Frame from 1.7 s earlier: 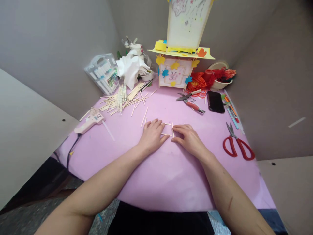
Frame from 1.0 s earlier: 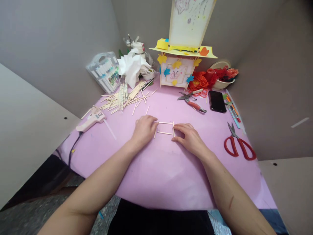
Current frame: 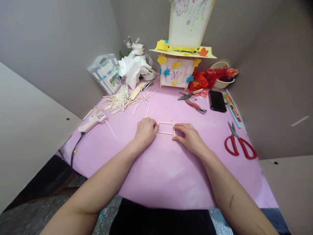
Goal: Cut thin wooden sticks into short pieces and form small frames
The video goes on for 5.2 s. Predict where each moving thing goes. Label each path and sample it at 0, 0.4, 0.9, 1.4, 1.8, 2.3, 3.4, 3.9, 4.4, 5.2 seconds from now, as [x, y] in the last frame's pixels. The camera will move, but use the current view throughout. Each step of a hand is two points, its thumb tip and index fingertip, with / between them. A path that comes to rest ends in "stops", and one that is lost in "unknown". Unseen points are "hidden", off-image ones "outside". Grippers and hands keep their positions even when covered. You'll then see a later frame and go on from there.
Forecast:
left hand: [157, 125]/[156, 128] [164, 133]/[165, 132] [166, 133]/[166, 134] [162, 128]/[163, 127] [156, 136]/[161, 122] [156, 135]/[160, 120] [157, 134]/[159, 120] [157, 135]/[160, 119] [157, 135]/[160, 119] [156, 133]/[159, 118]
right hand: [173, 138]/[172, 128] [175, 137]/[173, 127] [174, 137]/[171, 128] [173, 137]/[172, 128] [173, 137]/[172, 128] [174, 137]/[173, 127] [174, 138]/[174, 126] [182, 133]/[181, 118] [193, 128]/[192, 119] [189, 130]/[188, 120]

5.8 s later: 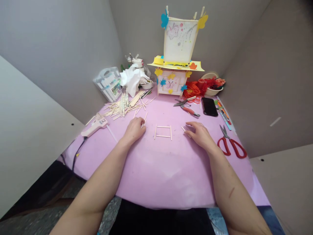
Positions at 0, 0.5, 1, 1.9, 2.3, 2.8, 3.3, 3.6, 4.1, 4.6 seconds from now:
short wooden stick: [163, 127] [163, 127] [164, 127] [164, 113] [172, 135] [170, 137] [171, 137] [172, 146] [172, 136] [170, 138]
short wooden stick: [163, 136] [163, 136] [164, 137] [163, 114] [172, 136] [171, 137] [172, 137] [173, 146] [173, 136] [171, 138]
left hand: [145, 127]/[145, 124] [155, 128]/[158, 126] [164, 135]/[163, 133] [165, 116]/[166, 114] [171, 140]/[173, 139] [170, 141]/[172, 142] [171, 142]/[173, 142] [175, 148]/[172, 152] [172, 141]/[172, 143] [170, 143]/[172, 144]
right hand: [186, 131]/[185, 124] [184, 129]/[182, 125] [187, 127]/[185, 124] [189, 127]/[187, 123] [173, 137]/[170, 135] [171, 138]/[169, 138] [171, 139]/[170, 139] [172, 140]/[173, 142] [172, 138]/[171, 139] [171, 139]/[171, 141]

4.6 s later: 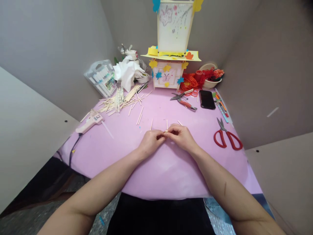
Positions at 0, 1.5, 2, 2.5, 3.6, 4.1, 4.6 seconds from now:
short wooden stick: [165, 132] [161, 119] [159, 121] stops
short wooden stick: [167, 132] [162, 119] [160, 121] [160, 122] [166, 124] [168, 123] [166, 131]
left hand: [165, 137]/[168, 138] [151, 135]/[154, 116] [153, 135]/[154, 113] [154, 135]/[154, 114] stops
right hand: [165, 133]/[165, 135] [165, 119]/[164, 120] [162, 120]/[162, 122] [163, 121]/[162, 122] [170, 126]/[168, 127] [171, 125]/[169, 126] [170, 132]/[169, 133]

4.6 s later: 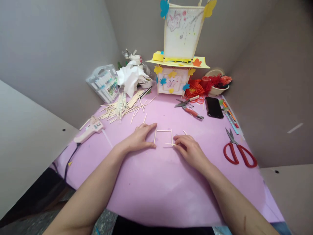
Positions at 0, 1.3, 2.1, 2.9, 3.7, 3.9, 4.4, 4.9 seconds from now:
short wooden stick: [172, 144] [169, 146] [169, 145] [169, 144] [171, 136] [165, 137] [163, 139] [162, 139]
left hand: [157, 147]/[158, 125] [165, 143]/[165, 129] [164, 143]/[165, 129] [157, 141]/[156, 123] [156, 143]/[157, 126] stops
right hand: [177, 146]/[175, 147] [175, 146]/[172, 147] [175, 146]/[171, 146] [176, 145]/[173, 145] [175, 138]/[174, 140] [169, 138]/[168, 139] [167, 139]/[166, 141] [165, 140]/[165, 142]

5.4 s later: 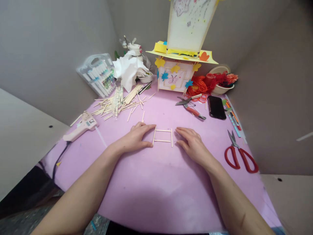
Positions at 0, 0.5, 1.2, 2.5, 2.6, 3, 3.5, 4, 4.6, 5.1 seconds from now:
right hand: [179, 140]/[175, 130] [175, 142]/[170, 131] [174, 142]/[170, 132] [175, 142]/[170, 132] [175, 141]/[171, 131] [174, 141]/[171, 132] [176, 140]/[172, 131] [180, 133]/[178, 128] [175, 135]/[171, 129] [176, 134]/[174, 126]

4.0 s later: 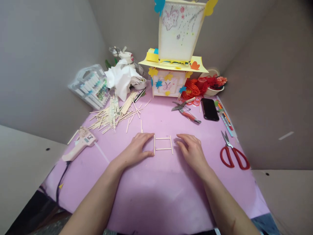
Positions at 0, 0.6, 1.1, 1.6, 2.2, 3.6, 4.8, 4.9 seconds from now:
longer thin wooden stick: [141, 126] [141, 126] [141, 126] [141, 126] [141, 126] [141, 126] [143, 133] [144, 134]
left hand: [155, 154]/[155, 135] [155, 150]/[156, 135] [155, 150]/[156, 135] [155, 150]/[156, 135] [156, 150]/[156, 136] [143, 134]/[144, 133] [142, 139]/[141, 139] [140, 139]/[139, 140]
right hand: [179, 142]/[176, 136] [174, 143]/[171, 138] [175, 142]/[173, 135] [176, 142]/[172, 136] [176, 143]/[172, 136] [196, 139]/[193, 133] [191, 144]/[191, 146] [192, 144]/[191, 146]

